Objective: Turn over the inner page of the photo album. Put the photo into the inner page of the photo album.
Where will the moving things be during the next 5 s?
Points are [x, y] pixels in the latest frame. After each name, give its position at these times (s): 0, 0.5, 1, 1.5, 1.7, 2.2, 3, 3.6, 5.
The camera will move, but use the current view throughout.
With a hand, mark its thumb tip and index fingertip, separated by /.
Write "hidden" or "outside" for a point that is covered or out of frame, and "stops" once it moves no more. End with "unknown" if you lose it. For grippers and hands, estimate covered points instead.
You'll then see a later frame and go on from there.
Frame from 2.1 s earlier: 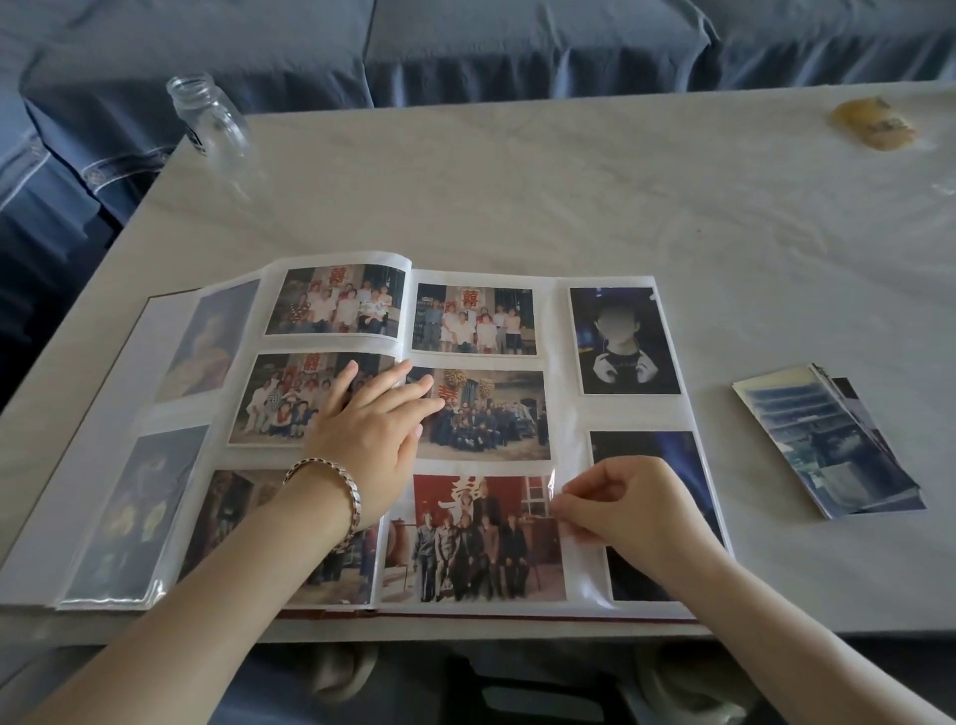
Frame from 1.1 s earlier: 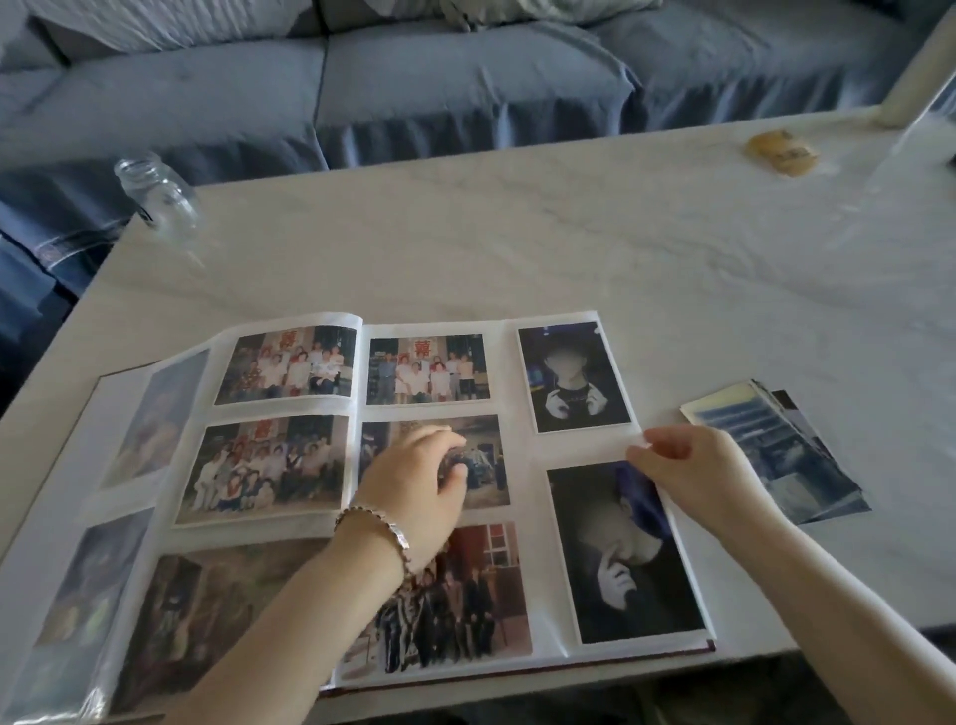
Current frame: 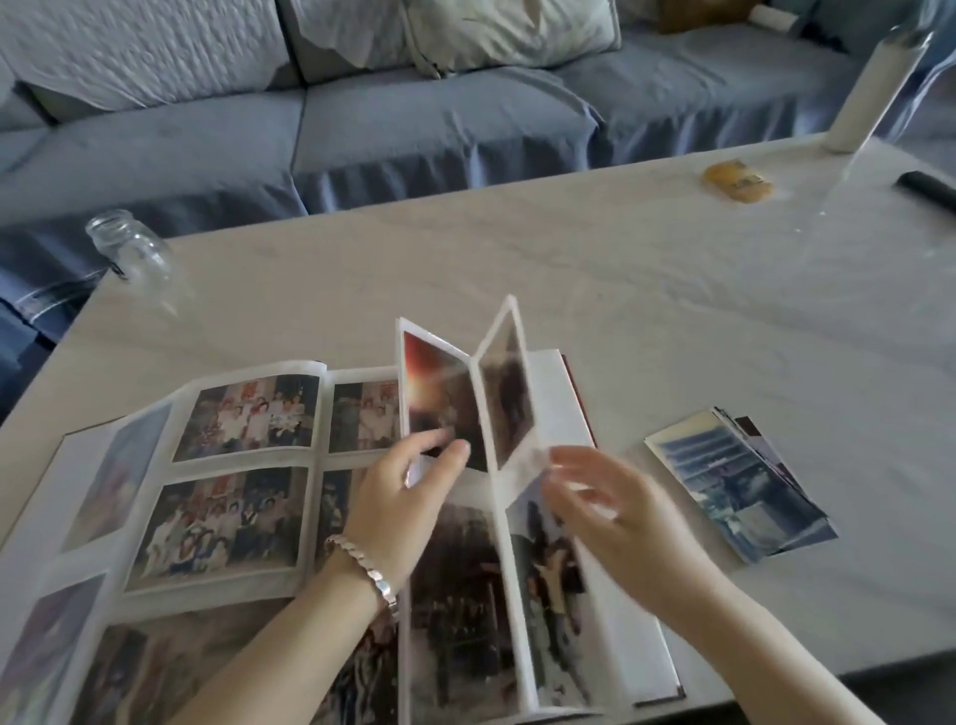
photo of a building: [736, 484] [736, 484] [712, 464] [751, 466] [709, 405] [519, 465] [561, 504] [546, 530] [429, 636]
left hand: [470, 437]/[468, 425] [453, 463]/[400, 504] [414, 423]/[397, 493] [435, 417]/[422, 483] [454, 431]/[447, 479] [425, 479]/[406, 477] [498, 583]/[415, 486] [462, 562]/[437, 506] [394, 513]/[414, 478]
right hand: [523, 490]/[518, 458] [604, 491]/[617, 440] [683, 489]/[716, 471] [757, 470]/[755, 488] [733, 414]/[726, 422] [538, 487]/[517, 453] [609, 489]/[608, 484] [598, 520]/[602, 513] [482, 599]/[484, 581]

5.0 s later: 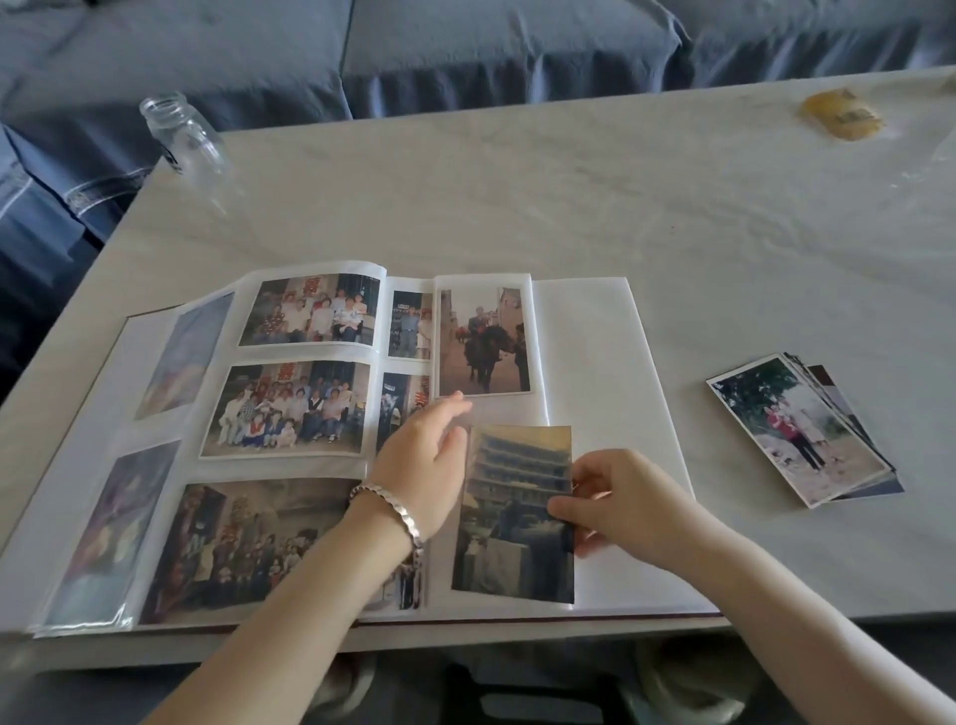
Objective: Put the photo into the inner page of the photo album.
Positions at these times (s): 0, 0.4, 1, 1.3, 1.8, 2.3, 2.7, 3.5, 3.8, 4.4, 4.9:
photo of a building: [514, 513] [490, 515] [492, 517] [488, 519] [455, 519] stops
photo of two people under a tree: [796, 429] [796, 429] [796, 429] [796, 429] [779, 412] [814, 387] [788, 392] [522, 368] [494, 342] [502, 325] [500, 322]
left hand: [455, 415]/[474, 387] [435, 429]/[472, 399] [431, 435]/[474, 410] [443, 433]/[473, 408] [573, 429]/[562, 361] [527, 402]/[540, 361] [543, 427]/[520, 430] [501, 351]/[500, 379] [471, 322]/[463, 347] [478, 297]/[462, 317] [474, 297]/[455, 310]
right hand: [537, 503]/[540, 487] [529, 478]/[520, 470] [516, 469]/[530, 471] [520, 471]/[528, 480] [733, 430]/[762, 382] [826, 408]/[844, 436] [775, 409]/[802, 439] [566, 355]/[597, 304] [545, 353]/[604, 290] [559, 357]/[542, 346] [561, 373]/[573, 351]

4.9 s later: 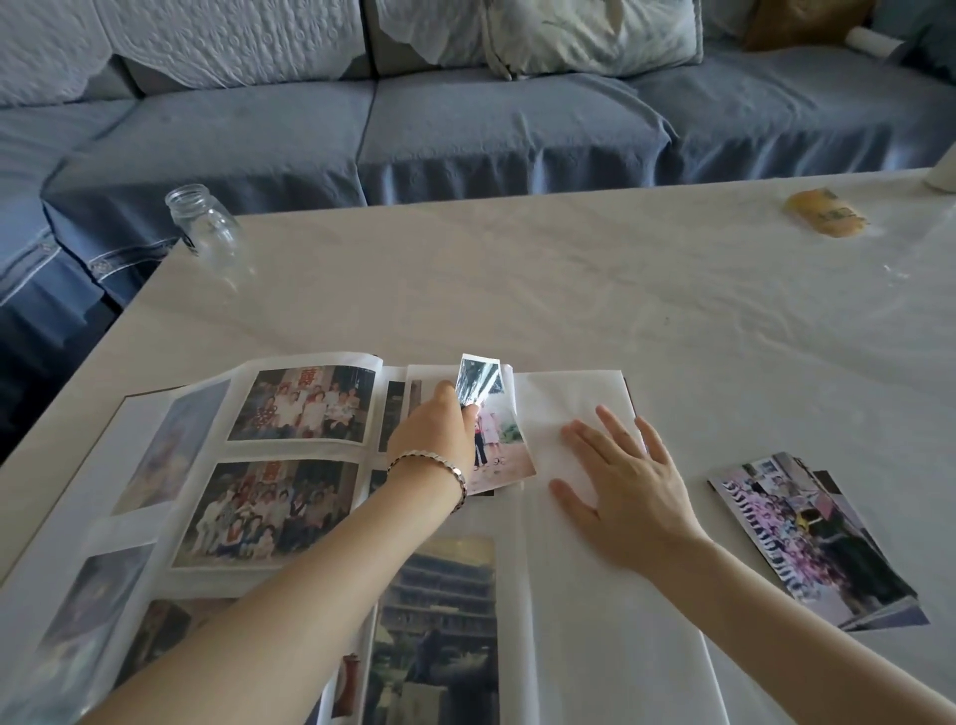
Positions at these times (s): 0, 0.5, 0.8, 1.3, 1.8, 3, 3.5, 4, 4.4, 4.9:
photo of two people under a tree: [490, 428] [478, 426] [479, 427] [484, 427] [486, 422] [517, 432] [542, 429] [568, 433] [586, 435] [591, 432]
left hand: [467, 392]/[448, 403] [460, 397]/[439, 409] [460, 398]/[439, 410] [470, 394]/[452, 411] [472, 389]/[456, 407] [519, 422]/[493, 432] [515, 390]/[495, 406] [533, 399]/[524, 393] [542, 414]/[546, 415] [568, 433]/[525, 394]
right hand: [554, 474]/[568, 446] [562, 425]/[513, 432] [579, 458]/[550, 459] [557, 422]/[520, 434] [555, 428]/[535, 435] [553, 443]/[550, 443] [578, 425]/[558, 398] [634, 468]/[638, 427] [631, 466]/[638, 426] [626, 462]/[635, 425]

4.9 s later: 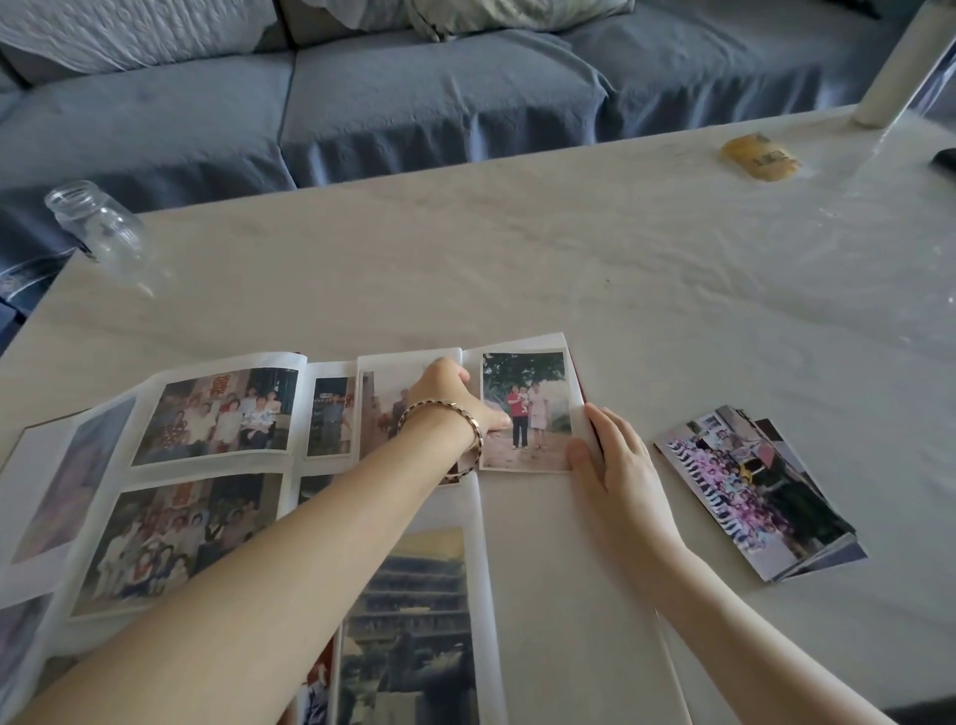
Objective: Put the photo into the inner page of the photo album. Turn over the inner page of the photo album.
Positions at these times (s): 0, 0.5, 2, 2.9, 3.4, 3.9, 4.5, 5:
photo album with plastic sleeves: [284, 541] [280, 546] [284, 559] [273, 557] [287, 551] [304, 560] [279, 559] [280, 547]
group photo of people in pink: [753, 492] [753, 492] [753, 492] [753, 492] [731, 454] [336, 431] [59, 485] outside
left hand: [510, 413]/[465, 377] [505, 439]/[486, 395] [380, 485]/[343, 445] [489, 448]/[490, 469] [408, 482]/[404, 455] [91, 519]/[82, 507] [9, 465]/[8, 514] outside
right hand: [571, 436]/[579, 397] [576, 437]/[577, 399] [451, 504]/[455, 441] [639, 451]/[638, 416] [733, 511]/[712, 452] [392, 424]/[377, 412] [172, 478]/[123, 457] [97, 584]/[167, 461]

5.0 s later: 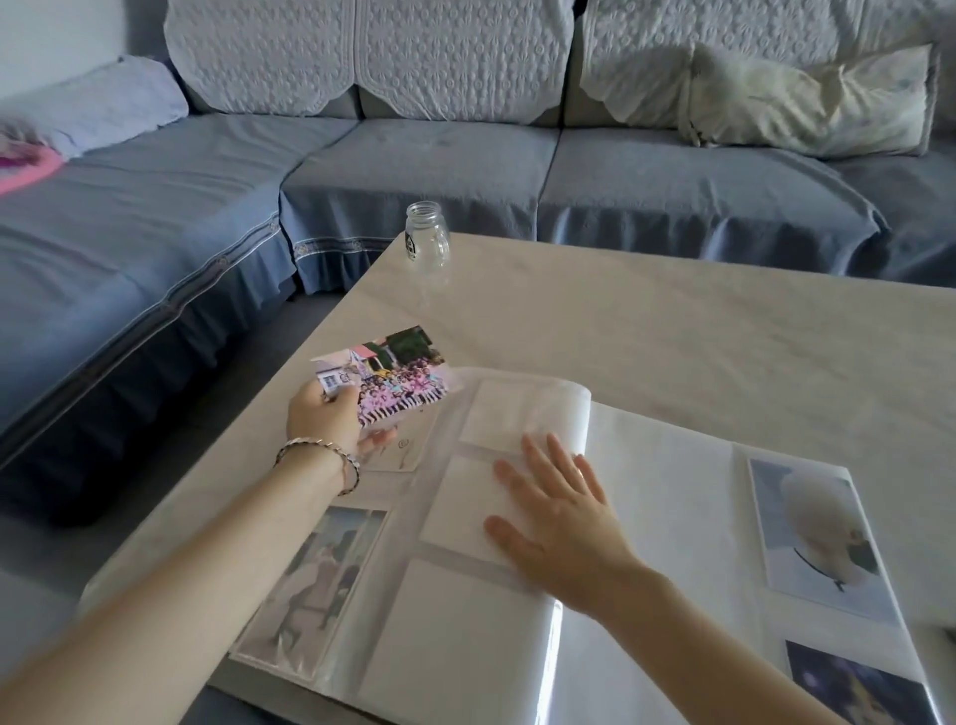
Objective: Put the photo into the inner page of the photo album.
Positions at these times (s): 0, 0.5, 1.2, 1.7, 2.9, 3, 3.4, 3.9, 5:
group photo of people in pink: [384, 377] [379, 386] [486, 413] [494, 405] [531, 398] [531, 399] [530, 398] [519, 412] [519, 412]
left hand: [352, 391]/[364, 383] [343, 388]/[344, 388] [468, 387]/[453, 402] [479, 403]/[453, 391] [488, 367]/[476, 323] [486, 370]/[474, 326] [477, 362]/[474, 317] [576, 460]/[583, 419] [731, 532]/[767, 552]
right hand: [487, 518]/[495, 439] [479, 519]/[477, 446] [476, 520]/[472, 445] [485, 511]/[504, 442] [518, 511]/[553, 444] [518, 511]/[553, 444] [517, 512]/[552, 444] [556, 513]/[554, 457] outside

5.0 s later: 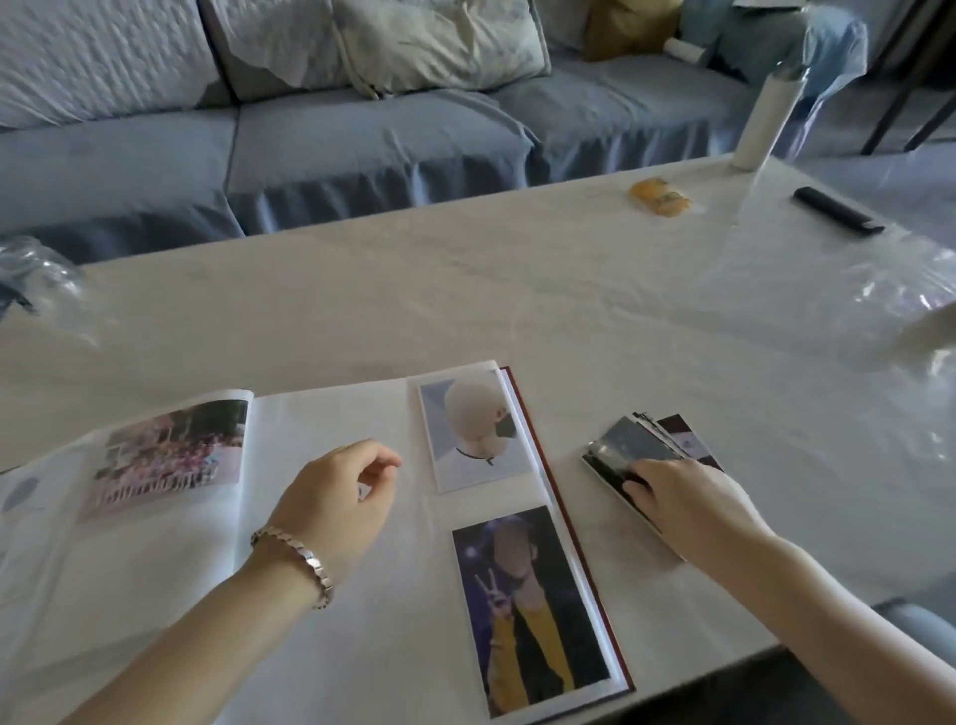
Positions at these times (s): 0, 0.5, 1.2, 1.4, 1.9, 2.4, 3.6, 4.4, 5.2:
photo album with plastic sleeves: [242, 568] [242, 568] [242, 568] [242, 568] [242, 568] [242, 568] [215, 606] [227, 589] [224, 599]
photo of field and blue sky: [642, 456] [623, 461] [119, 508] outside outside outside outside outside outside
left hand: [389, 468]/[405, 474] [416, 472]/[435, 476] [187, 497]/[177, 488] outside outside outside outside [21, 551]/outside [3, 550]/outside
right hand: [627, 473]/[634, 486] [628, 468]/[627, 465] [281, 548]/[267, 526] [168, 614]/[183, 546] [141, 604]/[183, 563] [150, 605]/[174, 556] [135, 615]/[183, 524] [275, 488]/[211, 474] [277, 490]/[208, 477]

